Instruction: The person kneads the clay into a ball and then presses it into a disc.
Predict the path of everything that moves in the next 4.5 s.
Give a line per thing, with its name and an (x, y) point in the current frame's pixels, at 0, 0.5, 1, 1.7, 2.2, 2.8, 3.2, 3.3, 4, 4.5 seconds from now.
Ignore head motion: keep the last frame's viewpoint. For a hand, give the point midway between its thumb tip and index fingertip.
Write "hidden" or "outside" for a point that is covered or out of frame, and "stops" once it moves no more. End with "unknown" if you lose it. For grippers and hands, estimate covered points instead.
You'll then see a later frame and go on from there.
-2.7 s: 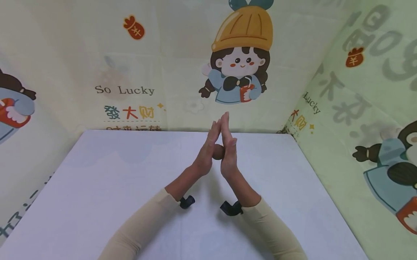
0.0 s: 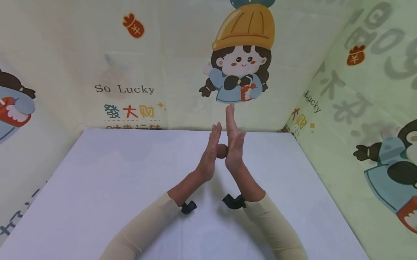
brown clay lump: (222, 151) (220, 151) (211, 150) (212, 151) (218, 154) (222, 155) (220, 155) (219, 156) (208, 149) (209, 151)
left hand: (217, 135) (214, 124) (202, 111) (211, 119) (218, 130) (220, 135) (215, 132) (214, 131) (200, 112) (203, 115)
right hand: (235, 118) (229, 125) (221, 134) (224, 135) (230, 129) (235, 123) unknown

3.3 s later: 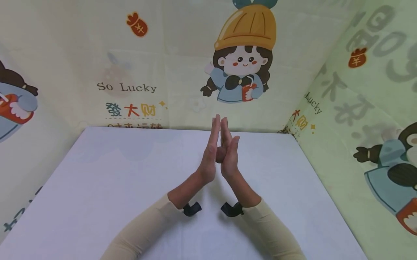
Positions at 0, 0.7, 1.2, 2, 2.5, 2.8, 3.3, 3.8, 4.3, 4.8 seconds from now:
brown clay lump: (220, 155) (209, 148) (210, 150) (218, 155) (223, 156) (224, 156) (217, 156) (209, 154) (212, 154) (218, 155)
left hand: (215, 130) (201, 111) (204, 114) (218, 129) (221, 135) (220, 135) (210, 127) (199, 117) (206, 120) (216, 130)
right hand: (230, 127) (218, 133) (219, 135) (228, 133) (234, 127) (233, 127) (223, 133) (217, 140) (221, 140) (229, 132)

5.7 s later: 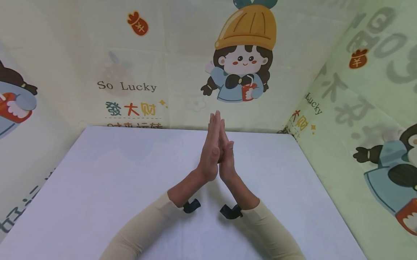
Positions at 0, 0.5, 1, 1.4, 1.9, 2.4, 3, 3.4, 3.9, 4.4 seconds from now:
brown clay lump: (221, 155) (211, 151) (210, 148) (216, 150) (220, 151) (218, 150) (210, 146) (206, 145) (207, 146) (213, 146)
left hand: (218, 130) (200, 114) (204, 117) (215, 126) (215, 130) (211, 126) (199, 111) (194, 105) (201, 111) (209, 119)
right hand: (226, 129) (220, 135) (220, 132) (226, 125) (231, 121) (227, 122) (218, 129) (216, 133) (217, 131) (223, 123)

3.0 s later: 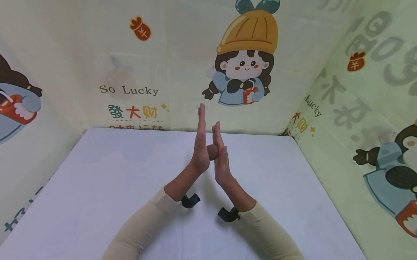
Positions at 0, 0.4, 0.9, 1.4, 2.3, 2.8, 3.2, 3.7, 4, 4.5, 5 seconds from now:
brown clay lump: (212, 152) (208, 151) (209, 152) (215, 152) (222, 154) (219, 154) (215, 153) (210, 153) (211, 153) (215, 155) (222, 157)
left hand: (202, 118) (197, 111) (203, 117) (212, 125) (218, 135) (214, 131) (208, 122) (201, 114) (203, 118) (211, 127) (219, 136)
right hand: (221, 135) (218, 139) (220, 137) (226, 129) (235, 123) (228, 128) (223, 133) (219, 141) (220, 139) (227, 136) (237, 130)

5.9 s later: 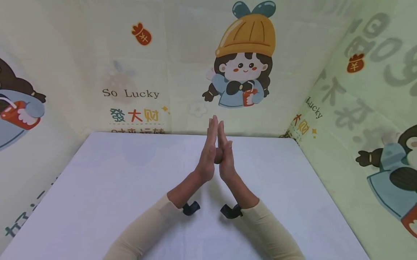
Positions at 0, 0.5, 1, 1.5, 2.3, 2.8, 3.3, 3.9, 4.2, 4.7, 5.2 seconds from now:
brown clay lump: (218, 155) (212, 153) (210, 153) (215, 155) (221, 156) (217, 155) (210, 153) (212, 154) (217, 155) stops
left hand: (214, 131) (206, 120) (204, 120) (213, 131) (218, 137) (211, 128) (202, 119) (207, 126) (213, 132) (217, 139) (212, 133)
right hand: (225, 130) (219, 137) (222, 138) (227, 132) (232, 128) (224, 133) (219, 139) (223, 135) unknown

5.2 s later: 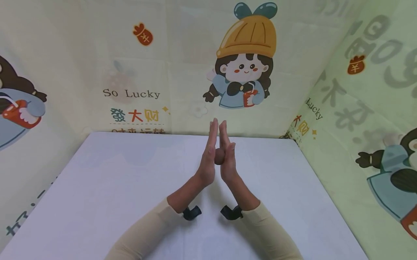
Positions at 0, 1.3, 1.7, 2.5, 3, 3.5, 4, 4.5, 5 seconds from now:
left hand: (214, 133) (204, 126) (211, 134) (219, 140) (215, 134) (214, 133) (214, 141) (208, 153) unknown
right hand: (228, 132) (221, 138) (227, 133) (234, 130) (228, 137) (222, 139) (219, 156) (219, 172) (220, 161)

